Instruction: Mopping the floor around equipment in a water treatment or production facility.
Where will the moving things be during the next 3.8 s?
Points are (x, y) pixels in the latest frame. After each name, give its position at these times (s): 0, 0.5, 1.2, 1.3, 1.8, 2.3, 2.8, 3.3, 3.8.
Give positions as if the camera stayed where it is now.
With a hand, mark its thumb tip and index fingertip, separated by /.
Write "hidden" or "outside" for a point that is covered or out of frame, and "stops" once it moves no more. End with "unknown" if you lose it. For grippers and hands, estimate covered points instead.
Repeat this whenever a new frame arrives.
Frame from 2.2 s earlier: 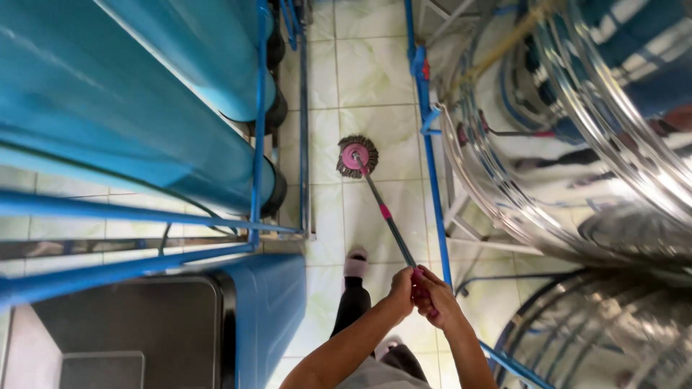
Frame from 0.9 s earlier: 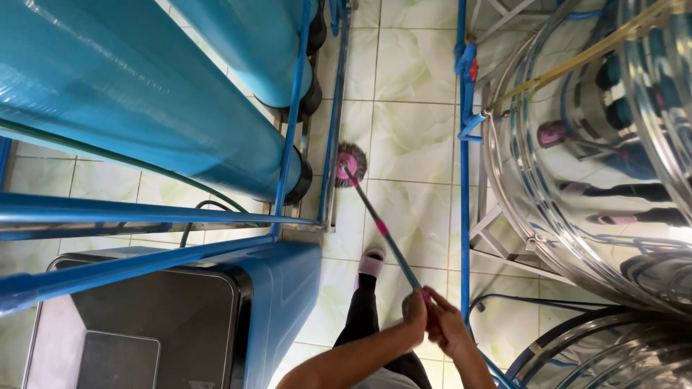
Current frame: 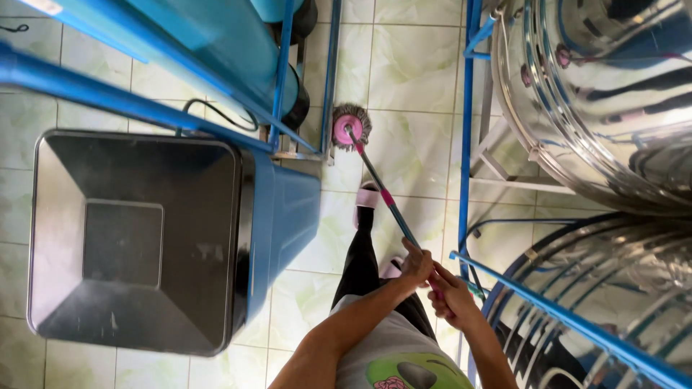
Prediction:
pink spin mop with metal handle: (387, 198) (388, 227) (444, 281) (444, 265) (436, 238) (407, 359) outside (450, 335) (441, 262)
left hand: (427, 249)/(402, 237) (416, 284)/(405, 269) (441, 348)/(428, 318) (436, 331)/(429, 305) (421, 286)/(419, 262) outside outside (437, 363)/(431, 366) (413, 306)/(411, 304)
right hand: (434, 274)/(430, 263) (422, 315)/(420, 299) (442, 384)/(441, 367) (436, 361)/(435, 345) (417, 313)/(417, 302) outside outside outside (410, 307)/(402, 316)

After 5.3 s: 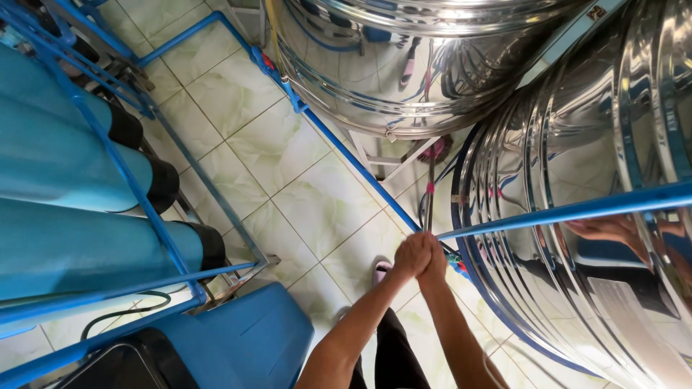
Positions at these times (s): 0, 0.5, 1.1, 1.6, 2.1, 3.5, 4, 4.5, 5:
pink spin mop with metal handle: (430, 188) (414, 216) (412, 206) (392, 281) (403, 324) outside outside outside outside
left hand: (428, 234)/(428, 239) (423, 277)/(420, 271) (404, 268)/(396, 257) (407, 314)/(409, 317) (411, 339)/(416, 351) outside outside outside outside
right hand: (436, 239)/(430, 235) (429, 280)/(415, 279) (416, 269)/(411, 270) (394, 375)/(397, 367) outside outside outside outside outside

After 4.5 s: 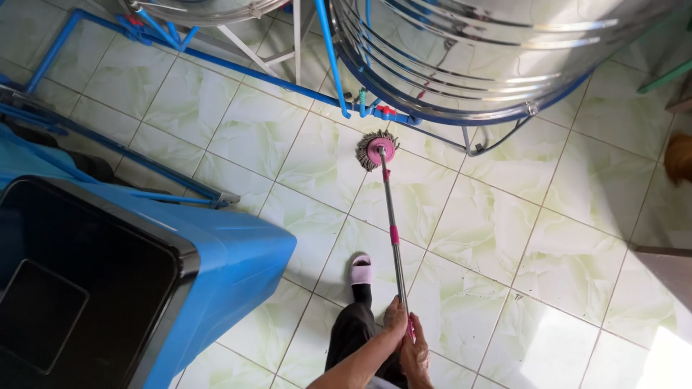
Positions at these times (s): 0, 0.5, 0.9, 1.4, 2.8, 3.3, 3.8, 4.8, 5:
pink spin mop with metal handle: (395, 234) (394, 217) (403, 183) (390, 152) (397, 141) (400, 146) (378, 156) (391, 238) (405, 252)
left hand: (403, 303)/(408, 303) (396, 281)/(393, 273) (406, 236)/(404, 230) (396, 198)/(396, 197) (400, 183)/(399, 173) (386, 189)/(386, 180) (375, 202)/(374, 194) (412, 295)/(410, 286) (442, 301)/(441, 297)
right hand: (406, 331)/(412, 317) (400, 304)/(406, 291) (409, 252)/(414, 242) (398, 212)/(403, 201) (400, 197)/(403, 189) (375, 204)/(387, 196) (367, 219)/(382, 206) (417, 318)/(421, 305) (452, 326)/(451, 313)

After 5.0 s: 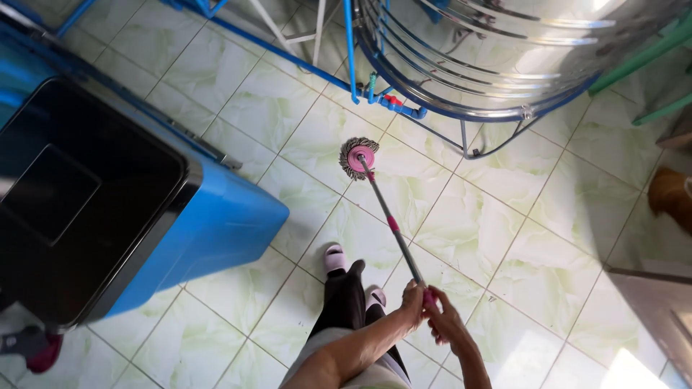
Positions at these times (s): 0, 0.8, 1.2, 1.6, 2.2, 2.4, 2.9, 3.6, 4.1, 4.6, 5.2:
pink spin mop with metal handle: (393, 225) (352, 123) (384, 167) (358, 190) (271, 137) (309, 154) (457, 199) (488, 217) (555, 281) (642, 224) outside
left hand: (422, 280)/(422, 278) (386, 165)/(368, 162) (440, 195)/(449, 203) (412, 215)/(417, 215) (316, 159)/(309, 162) (356, 182)/(338, 183) (477, 258)/(458, 242) (494, 278)/(475, 256) (549, 330)/(533, 328) (628, 275)/(614, 267) outside/(685, 185)
right hand: (427, 299)/(429, 289) (383, 160)/(378, 158) (455, 202)/(444, 196) (433, 223)/(420, 211) (317, 171)/(313, 155) (361, 189)/(362, 181) (482, 273)/(479, 264) (495, 292)/(495, 281) (578, 371)/(566, 362) (647, 282)/(639, 279) outside

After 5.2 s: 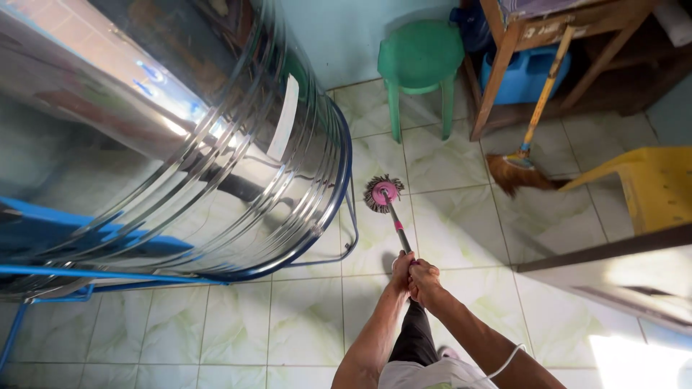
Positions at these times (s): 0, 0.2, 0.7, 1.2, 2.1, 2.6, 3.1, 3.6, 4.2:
pink spin mop with metal handle: (398, 226) (387, 194) (373, 126) (380, 78) (341, 54) (344, 43) (358, 41) (385, 85) (412, 139)
left hand: (413, 252)/(412, 254) (404, 214)/(404, 217) (390, 152)/(389, 154) (399, 97)/(397, 104) (371, 72)/(360, 78) (373, 59)/(366, 69) (388, 55)/(378, 67) (413, 106)/(403, 113) (456, 143)/(447, 151)
right hand: (413, 266)/(410, 266) (404, 226)/(399, 227) (389, 153)/(385, 154) (401, 92)/(401, 94) (370, 55)/(366, 59) (373, 37)/(369, 40) (388, 41)/(386, 45) (410, 97)/(413, 101) (466, 137)/(463, 141)

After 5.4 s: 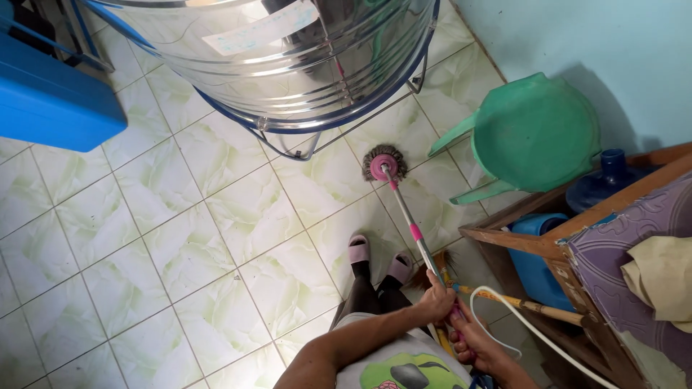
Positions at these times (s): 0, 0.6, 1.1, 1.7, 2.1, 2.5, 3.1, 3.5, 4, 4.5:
pink spin mop with metal handle: (416, 232) (384, 221) (365, 203) (383, 179) (348, 174) (316, 235) (334, 220) (416, 172) (430, 164) (295, 236)
left hand: (447, 293)/(444, 287) (417, 291)/(418, 281) (399, 247)/(371, 230) (381, 226)/(375, 202) (337, 223)/(338, 210) (286, 277)/(295, 246) (294, 255)/(312, 226) (380, 200)/(384, 186) (384, 192)/(391, 183) (252, 283)/(275, 257)
right hand: (453, 312)/(454, 297) (419, 299)/(421, 277) (397, 269)/(402, 253) (368, 240)/(373, 234) (323, 228)/(321, 225) (269, 291)/(263, 288) (273, 259)/(284, 253) (361, 203)/(370, 200) (379, 196)/(388, 196) (230, 287)/(245, 281)

